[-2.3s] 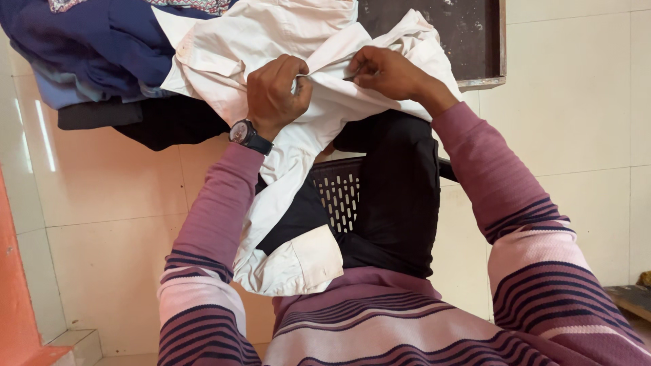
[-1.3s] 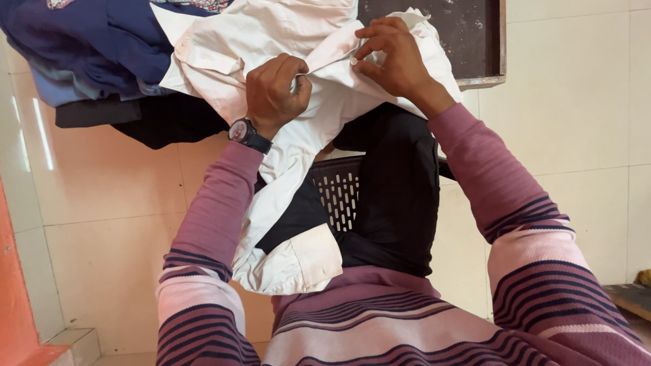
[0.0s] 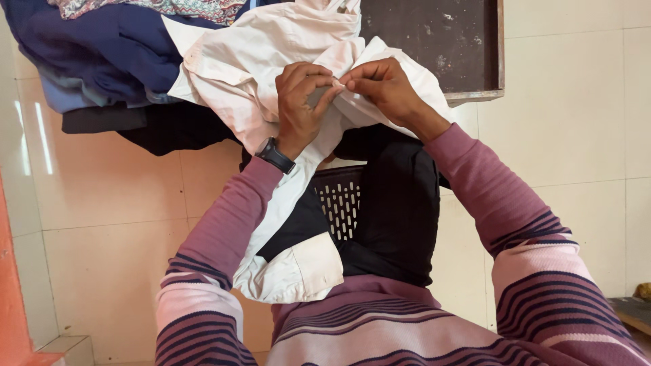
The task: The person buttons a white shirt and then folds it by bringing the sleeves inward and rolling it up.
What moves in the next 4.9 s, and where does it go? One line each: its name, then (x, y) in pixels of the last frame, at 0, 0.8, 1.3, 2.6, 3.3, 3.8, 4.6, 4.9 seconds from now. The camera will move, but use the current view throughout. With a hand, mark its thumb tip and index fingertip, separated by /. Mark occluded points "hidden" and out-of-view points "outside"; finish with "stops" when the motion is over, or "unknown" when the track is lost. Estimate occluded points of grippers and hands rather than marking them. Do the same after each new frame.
white button-up shirt: (325, 94) (326, 85) (326, 82) (325, 82) (323, 77) (323, 80) (334, 85) (336, 85)
left hand: (343, 90)/(334, 83) (340, 97)/(341, 91) (357, 122)/(356, 111) (342, 96)/(338, 96) (339, 94)/(335, 88) (339, 90)/(336, 74) (327, 85)/(322, 83) (320, 88)/(319, 81)
right hand: (351, 85)/(345, 85) (350, 82)/(350, 87) (348, 71)/(362, 73) (352, 90)/(348, 88) (344, 89)/(345, 82) (345, 80)/(348, 75) (402, 38)/(406, 33) (384, 76)/(385, 71)

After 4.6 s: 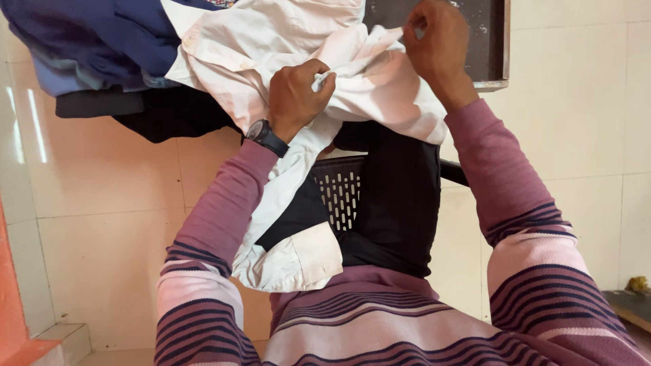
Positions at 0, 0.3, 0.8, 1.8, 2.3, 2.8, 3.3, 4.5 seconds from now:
white button-up shirt: (338, 75) (340, 75) (330, 69) (320, 65) (316, 64) stops
left hand: (331, 75)/(326, 73) (324, 78)/(322, 70) (345, 100)/(340, 89) (352, 92)/(341, 88) (340, 77)/(339, 81) (347, 77)/(343, 77) (346, 77)/(342, 77) (338, 75)/(338, 82)
right hand: (409, 28)/(413, 22) (388, 67)/(390, 62) (374, 86)/(377, 80) (356, 84)/(357, 79) (352, 82)/(352, 78) (353, 77)/(354, 74) (352, 79)/(356, 66) (355, 71)/(360, 66)

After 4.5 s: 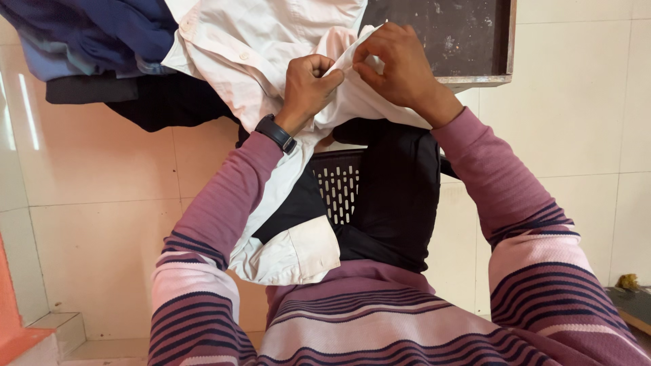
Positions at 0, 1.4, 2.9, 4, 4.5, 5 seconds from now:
left hand: (339, 71)/(339, 78) (342, 65)/(345, 74) (339, 60)/(345, 58) (338, 69)/(340, 60) (344, 78)/(345, 72) (349, 73)/(351, 59)

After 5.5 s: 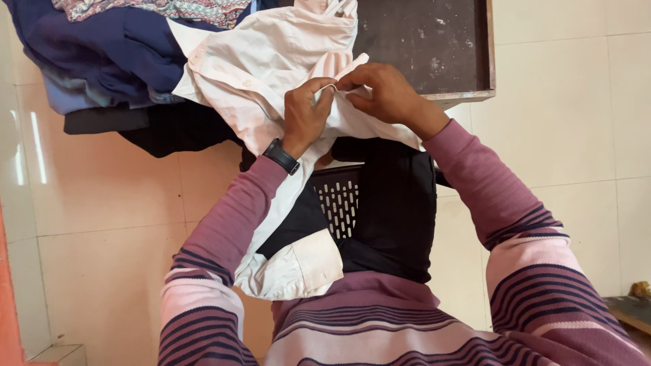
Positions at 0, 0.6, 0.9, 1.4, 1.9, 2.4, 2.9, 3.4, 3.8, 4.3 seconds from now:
white button-up shirt: (303, 75) (361, 84) (356, 97) (353, 98) (373, 113) (368, 109) (377, 106) (373, 106) (358, 104) (361, 96)
left hand: (329, 88)/(334, 80) (304, 91)/(307, 58) (287, 89)/(278, 70) (274, 67)/(265, 52) (355, 108)/(341, 88) (326, 94)/(317, 90) (334, 85)/(333, 93) (308, 79)/(295, 77) (245, 43)/(232, 50) (222, 48)/(193, 35)

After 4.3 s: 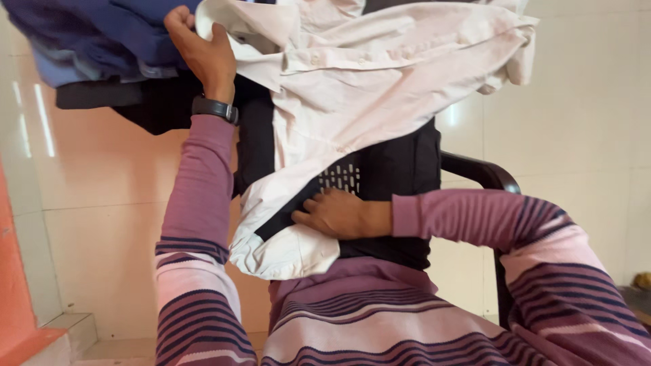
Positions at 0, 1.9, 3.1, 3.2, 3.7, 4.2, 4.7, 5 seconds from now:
white button-up shirt: (364, 77) (367, 62) (363, 60) (365, 62) (358, 63) (367, 76) stops
left hand: (217, 25)/(186, 10) (275, 70)/(256, 78) (296, 52)/(279, 55) (305, 51)/(283, 36) (306, 48)/(307, 36) (332, 71)/(322, 62) (322, 54)/(322, 67) (312, 47)/(312, 64)
right hand: (318, 236)/(297, 218) (481, 8)/(492, 9) unknown

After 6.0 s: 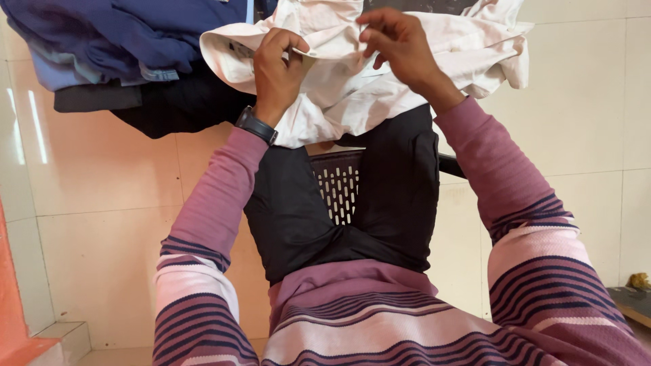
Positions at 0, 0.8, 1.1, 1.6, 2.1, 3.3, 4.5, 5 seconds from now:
left hand: (294, 52)/(300, 50) (291, 51)/(292, 48) (299, 54)/(307, 54) (302, 59)/(295, 39) (311, 64)/(309, 45) (334, 62)/(333, 49) (330, 63)/(326, 58) (328, 59)/(322, 45)
right hand: (368, 42)/(360, 30) (364, 54)/(369, 56) (352, 72)/(351, 53) (376, 51)/(369, 45) (335, 110)/(316, 95) (340, 67)/(345, 59) (338, 66)/(338, 69) (336, 65)/(341, 61)

